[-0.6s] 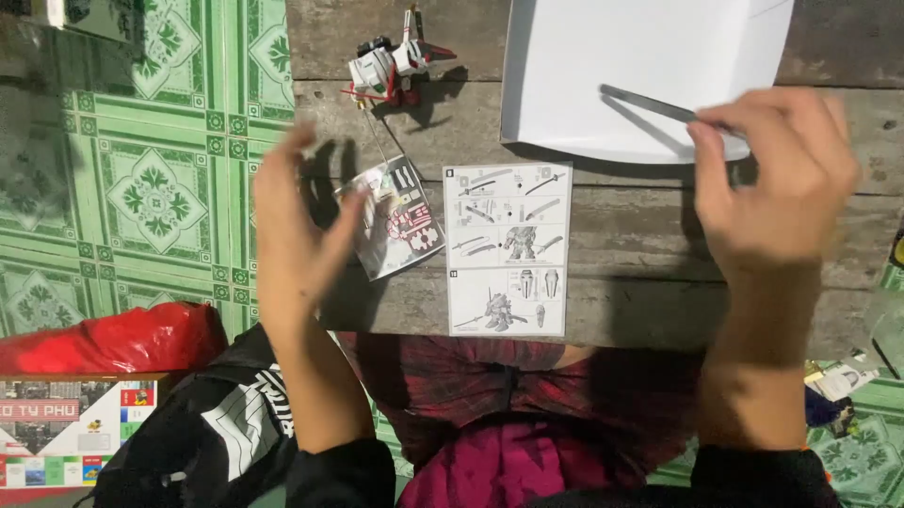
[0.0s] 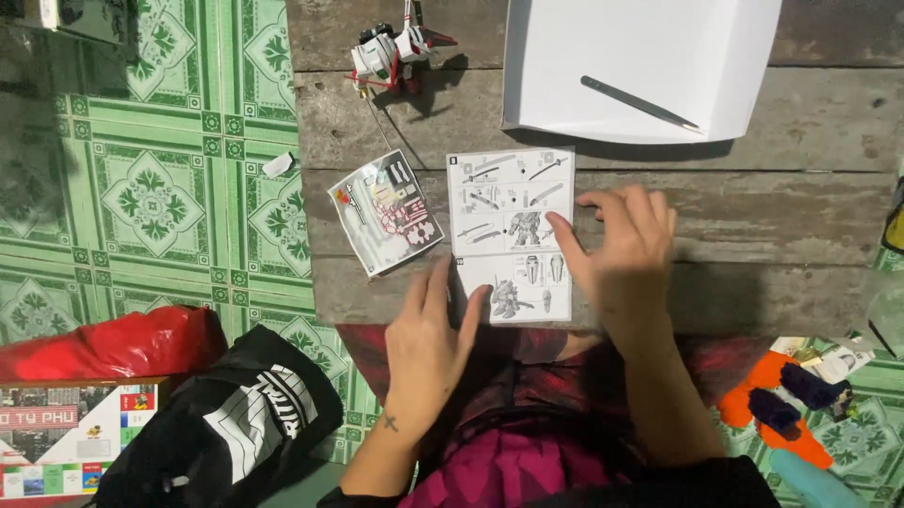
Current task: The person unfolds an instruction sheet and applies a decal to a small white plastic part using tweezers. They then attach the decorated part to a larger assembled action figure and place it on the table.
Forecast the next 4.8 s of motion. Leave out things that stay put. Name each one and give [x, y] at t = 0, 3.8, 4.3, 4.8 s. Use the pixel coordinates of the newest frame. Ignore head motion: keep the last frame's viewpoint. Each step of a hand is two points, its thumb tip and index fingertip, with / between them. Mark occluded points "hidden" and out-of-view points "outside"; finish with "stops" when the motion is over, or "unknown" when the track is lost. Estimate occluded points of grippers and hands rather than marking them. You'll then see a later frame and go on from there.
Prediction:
fold-out instruction sheet: [511, 237] [547, 304] [558, 312] [565, 299]
left hand: [489, 290]/[452, 255] [416, 325]/[437, 301] [409, 327]/[431, 305] [394, 326]/[408, 298]

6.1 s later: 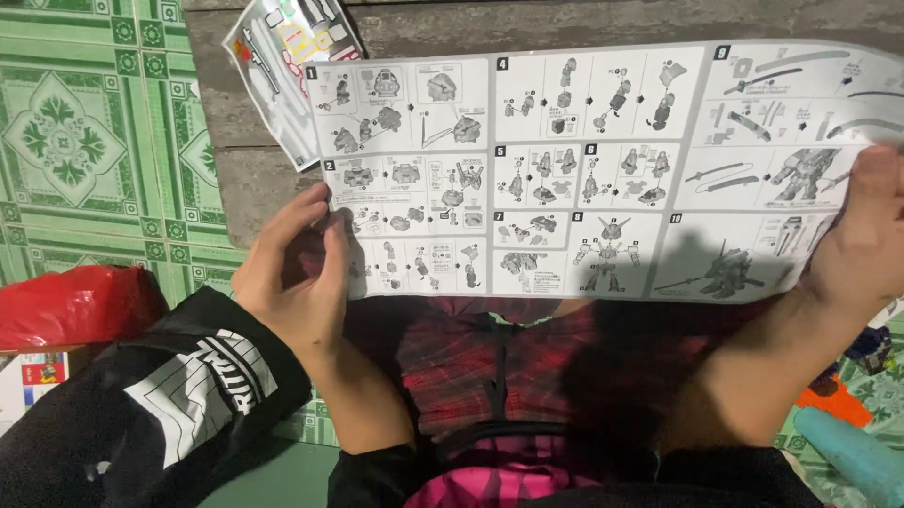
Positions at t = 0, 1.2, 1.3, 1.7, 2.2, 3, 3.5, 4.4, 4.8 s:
left hand: [335, 221]/[318, 209] [331, 217]/[314, 201] [331, 218]/[314, 201] [328, 214]/[309, 201] [329, 208]/[310, 197] [330, 213]/[317, 194] [332, 212]/[322, 187] [270, 135]/[260, 117] [289, 104]/[247, 51]
right hand: [877, 157]/[870, 151] [884, 144]/outside [881, 143]/outside [879, 146]/outside [883, 150]/outside [881, 166]/outside [879, 168]/outside [892, 157]/outside [890, 158]/outside

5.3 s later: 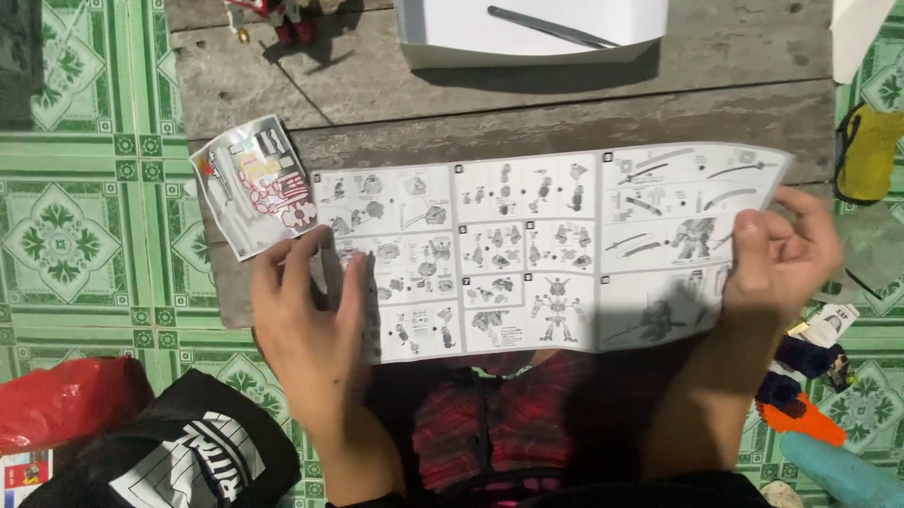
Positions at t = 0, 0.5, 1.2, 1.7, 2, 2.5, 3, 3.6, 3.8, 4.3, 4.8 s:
fold-out instruction sheet: [528, 254] [542, 254] [572, 244] [558, 242] [555, 243] [553, 242] [546, 245] [518, 259] [513, 258] [501, 258] [501, 257]
glossy decal sheet: [256, 186] [261, 191] [275, 204] [454, 291] [460, 293] [464, 287] [453, 278] [383, 197] [374, 193] [361, 192] [362, 193]
left hand: [362, 259]/[323, 231] [302, 261]/[284, 254] [266, 274]/[241, 257] [408, 375]/[393, 369] [416, 384]/[404, 370] [420, 377]/[409, 362] [409, 348]/[397, 354] [424, 286]/[392, 238] [413, 283]/[381, 234] [400, 280]/[366, 235] [401, 280]/[367, 237]
right hand: [749, 224]/[770, 194] [763, 225]/[794, 192] [761, 212]/[746, 202] [755, 204]/[777, 181] [751, 202]/[772, 179] [748, 200]/[766, 180] [743, 206]/[764, 183] [741, 226]/[756, 202] [739, 229]/[758, 203] [726, 227]/[749, 207] [714, 225]/[732, 203]

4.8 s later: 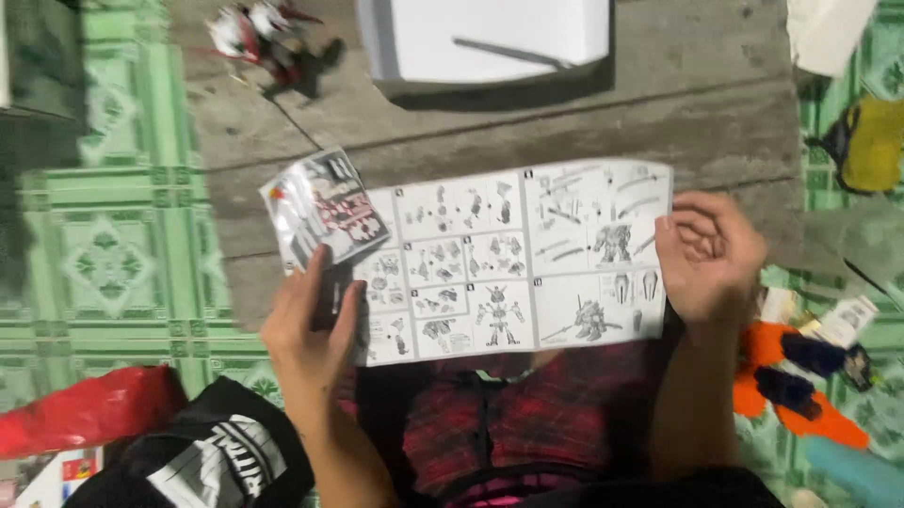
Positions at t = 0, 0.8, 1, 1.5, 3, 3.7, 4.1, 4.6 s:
fold-out instruction sheet: [469, 264] [440, 264] stops
glossy decal sheet: [325, 209] [368, 189] [360, 188] stops
white and red robot figure: [260, 38] [260, 38] [260, 38] [310, 46] [285, 42] [309, 50] [295, 42] [288, 36]
slim white plastic part with red tip: hidden hidden hidden hidden [425, 76] [545, 212] [571, 282] [602, 322]
left hand: [356, 285]/[320, 247] [337, 233]/[328, 200] [290, 178]/[249, 111] [320, 106]/outside [317, 76]/[275, 6] [334, 81]/[292, 22] [317, 73]/[267, 15] [302, 64]/[251, 7]
right hand: [664, 226]/[678, 204] [461, 100]/[453, 77] [406, 6]/outside [347, 17]/[306, 4] [436, 91]/[411, 78] [537, 232]/[536, 223] [559, 303]/[566, 285] [593, 342]/[593, 321]

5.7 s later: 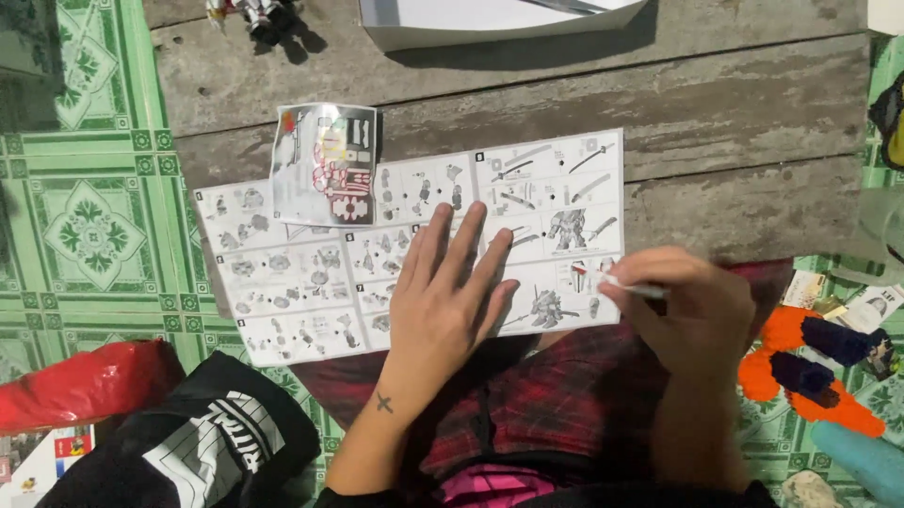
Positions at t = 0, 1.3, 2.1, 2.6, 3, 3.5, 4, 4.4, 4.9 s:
slim white plastic part with red tip: [634, 289] [566, 255] [569, 257] [575, 253] [579, 255] [645, 237] [572, 241] [526, 236] [536, 238]
left hand: [513, 276]/[503, 228] [510, 281]/[501, 235] [498, 276]/[499, 245] [504, 278]/[504, 251] [507, 281]/[508, 257] [508, 281]/[506, 254] [506, 276]/[506, 249] [493, 284]/[499, 263] [280, 222]/[271, 192]
right hand: [606, 294]/[632, 283] [568, 271]/[571, 252] [573, 270]/[573, 247] [583, 260]/[591, 237] [596, 260]/[599, 250] [651, 223]/[648, 187] [571, 242]/[547, 230] [530, 237]/[519, 239] [535, 238]/[519, 230]

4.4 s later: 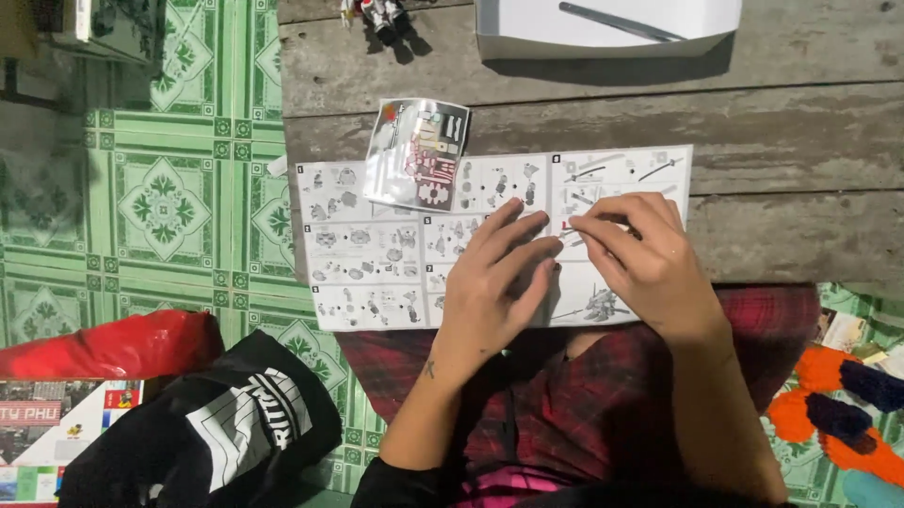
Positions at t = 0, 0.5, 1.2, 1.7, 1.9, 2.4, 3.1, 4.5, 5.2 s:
glossy decal sheet: [417, 155] [417, 155] [392, 170] [484, 291] [492, 303] [529, 315] [553, 323] [566, 335] [604, 339]
left hand: [551, 260]/[559, 242] [379, 176]/[373, 152] [382, 164]/[325, 84] [463, 282]/[445, 236] [474, 296]/[458, 250] [503, 314]/[488, 267] [525, 317]/[512, 268] [527, 323]/[521, 297] [561, 344]/[553, 326]
right hand: [587, 225]/[578, 224] [590, 228]/[578, 217] [596, 235]/[584, 192] [601, 239]/[590, 195] [599, 238]/[591, 197] [600, 233]/[592, 203] [596, 231]/[588, 198] [642, 278]/[646, 291] [591, 337]/[612, 314]

